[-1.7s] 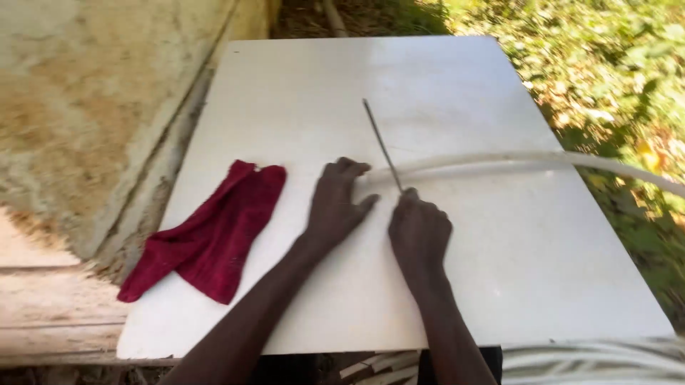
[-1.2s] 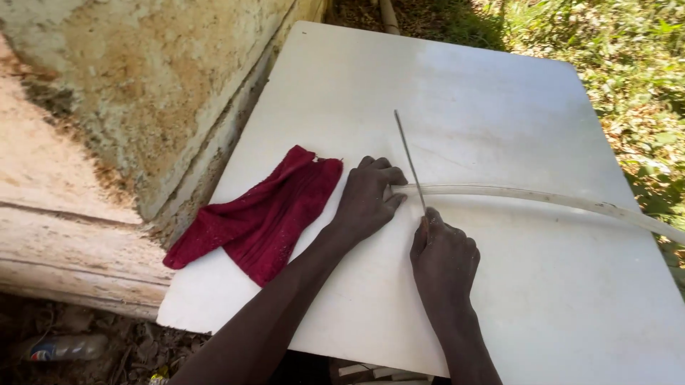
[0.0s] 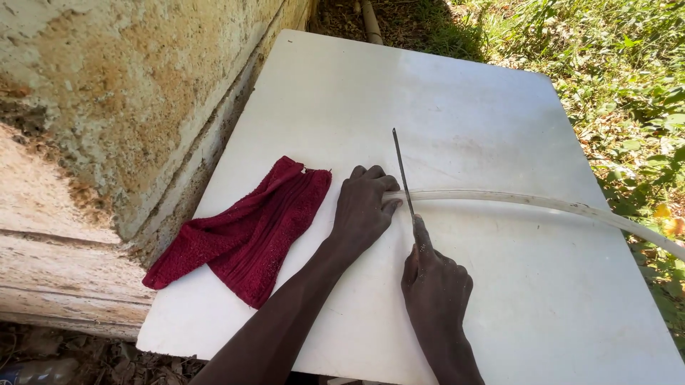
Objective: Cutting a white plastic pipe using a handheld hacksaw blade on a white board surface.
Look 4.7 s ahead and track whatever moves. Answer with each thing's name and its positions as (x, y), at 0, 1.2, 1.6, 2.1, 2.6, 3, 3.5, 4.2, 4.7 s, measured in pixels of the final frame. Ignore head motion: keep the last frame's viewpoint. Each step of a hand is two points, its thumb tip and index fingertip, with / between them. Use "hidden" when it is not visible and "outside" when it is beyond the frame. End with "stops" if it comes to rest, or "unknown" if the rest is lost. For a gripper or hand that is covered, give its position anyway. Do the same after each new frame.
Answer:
hacksaw blade: (405, 176) (395, 161) (395, 157) (398, 161) (400, 181) (401, 178) (402, 181) (399, 176) (398, 170)
long white plastic pipe: (541, 201) (558, 206) (556, 204) (570, 204) (555, 201) (543, 199) (534, 198) (534, 195) (529, 194)
right hand: (420, 253)/(419, 219) (412, 231)/(405, 195) (400, 225)/(403, 224) (416, 242)/(405, 202) (415, 271)/(408, 225) (417, 266)/(409, 223) (418, 267)/(408, 226) (416, 265)/(408, 221) (413, 250)/(407, 210)

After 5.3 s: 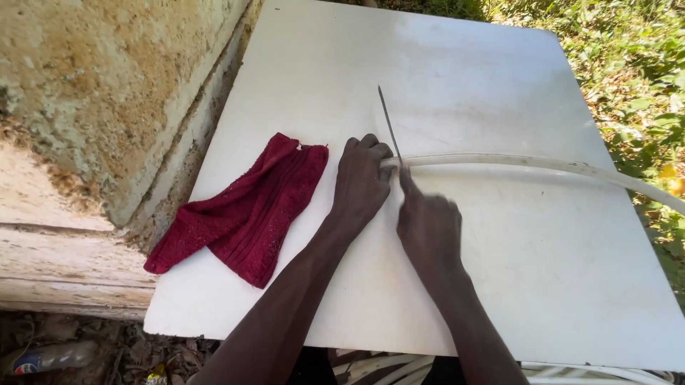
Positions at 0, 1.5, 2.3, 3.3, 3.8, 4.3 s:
hacksaw blade: (391, 128) (387, 123) (407, 169) (379, 114) (400, 155) (392, 134)
long white plastic pipe: (541, 163) (532, 162) (553, 160) (554, 158) (551, 161) (551, 155)
left hand: (389, 169)/(390, 162) (378, 168)/(387, 166) (391, 162)/(389, 168) (395, 156)/(389, 161) stops
right hand: (410, 205)/(403, 172) (412, 202)/(401, 161) (425, 229)/(431, 211) (406, 171)/(407, 186) (421, 225)/(425, 241) (413, 191)/(417, 203)

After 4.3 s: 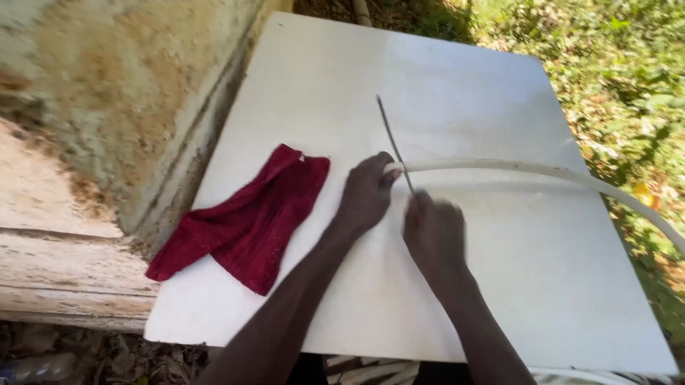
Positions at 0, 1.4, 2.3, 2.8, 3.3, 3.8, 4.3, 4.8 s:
hacksaw blade: (395, 145) (405, 179) (393, 147) (396, 149) (402, 168) (399, 157) (401, 174) (434, 97)
long white plastic pipe: (544, 169) (557, 175) (562, 177) (557, 176) (558, 171) (558, 165) (561, 178) (561, 178)
short white pipe piece: hidden hidden hidden hidden hidden hidden (369, 143) (387, 153)
left hand: (399, 166)/(393, 171) (398, 164)/(391, 171) (402, 167)/(393, 175) (403, 165)/(393, 174) (400, 160)/(393, 174) (401, 156)/(392, 168) (375, 137)/(375, 154) (390, 154)/(388, 153)
right hand: (415, 200)/(417, 212) (425, 244)/(424, 256) (412, 201)/(414, 215) (414, 202)/(416, 217) (427, 228)/(424, 247) (418, 219)/(421, 234) (431, 229)/(435, 245) (471, 149)/(463, 165)

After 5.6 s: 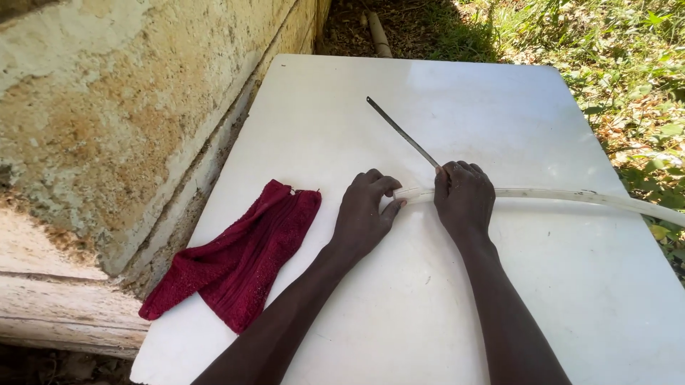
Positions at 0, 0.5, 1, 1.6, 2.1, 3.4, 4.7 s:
hacksaw blade: (404, 133) (402, 136) (401, 136) (415, 167) (415, 177) (420, 176) (446, 225)
long white plastic pipe: (546, 194) (542, 193) (527, 194) (547, 196) (560, 196) (602, 217) (666, 244)
short white pipe piece: (405, 192) (410, 193) (404, 197) (407, 194) (408, 195) (415, 202) outside
left hand: (403, 198)/(401, 190) (406, 202)/(402, 192) (401, 204)/(398, 192) (401, 203)/(398, 191) (402, 204)/(402, 192) (410, 211)/(408, 199) outside
right hand: (444, 168)/(442, 184) (444, 172)/(442, 184) (443, 172)/(441, 186) (448, 221)/(445, 235) (433, 229)/(435, 246) (437, 229)/(439, 250) (436, 282)/(432, 291)

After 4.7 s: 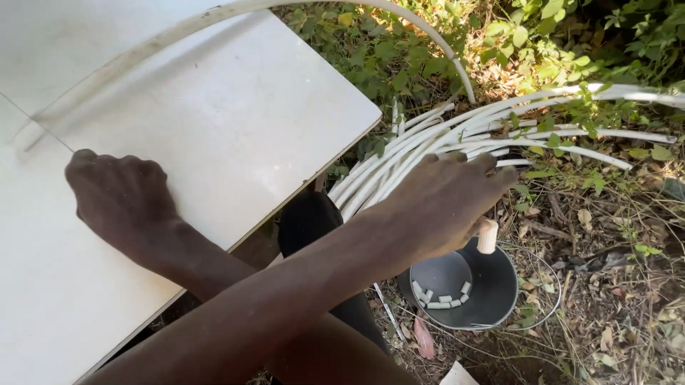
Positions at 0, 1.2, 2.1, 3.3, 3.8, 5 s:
hacksaw blade: (37, 123) outside outside outside outside outside
long white plastic pipe: (236, 9) (220, 7) (210, 23) (208, 20) (213, 14) (202, 12)
left hand: (481, 224)/(510, 177) (12, 129)/(7, 114) (34, 134)/(21, 126) (19, 135)/(12, 125) (21, 137)/(16, 126) (16, 135)/(7, 123)
right hand: (113, 183)/(104, 194) (84, 165)/(106, 178) (113, 168)/(64, 135) (91, 174)/(40, 135) (61, 141)/(18, 109) (70, 154)/(28, 125)

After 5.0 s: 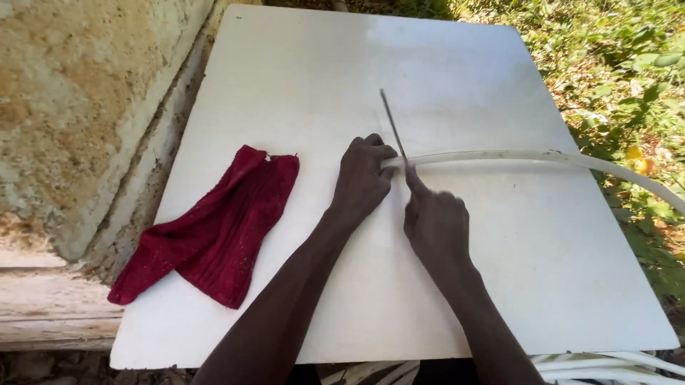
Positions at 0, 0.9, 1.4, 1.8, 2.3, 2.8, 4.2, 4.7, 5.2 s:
hacksaw blade: (395, 129) (406, 155) (405, 144) (403, 145) (392, 120) (401, 133) (411, 162) (394, 132) (399, 149)
long white plastic pipe: (544, 155) (533, 157) (533, 160) (534, 158) (546, 160) (540, 157) (554, 146) (544, 145) (540, 143)
left hand: (395, 171)/(397, 162) (396, 170)/(399, 159) (398, 173)/(400, 164) (397, 173)/(397, 161) (396, 174)/(397, 165) (396, 172)/(397, 161) (397, 154)/(397, 157) (386, 147)/(388, 153) (386, 145)/(386, 154)
right hand: (416, 204)/(408, 171) (426, 245)/(420, 201) (421, 230)/(415, 186) (416, 232)/(411, 189) (408, 189)/(405, 157) (406, 216)/(414, 211) (438, 230)/(435, 218) (417, 198)/(415, 204) (423, 220)/(421, 227)

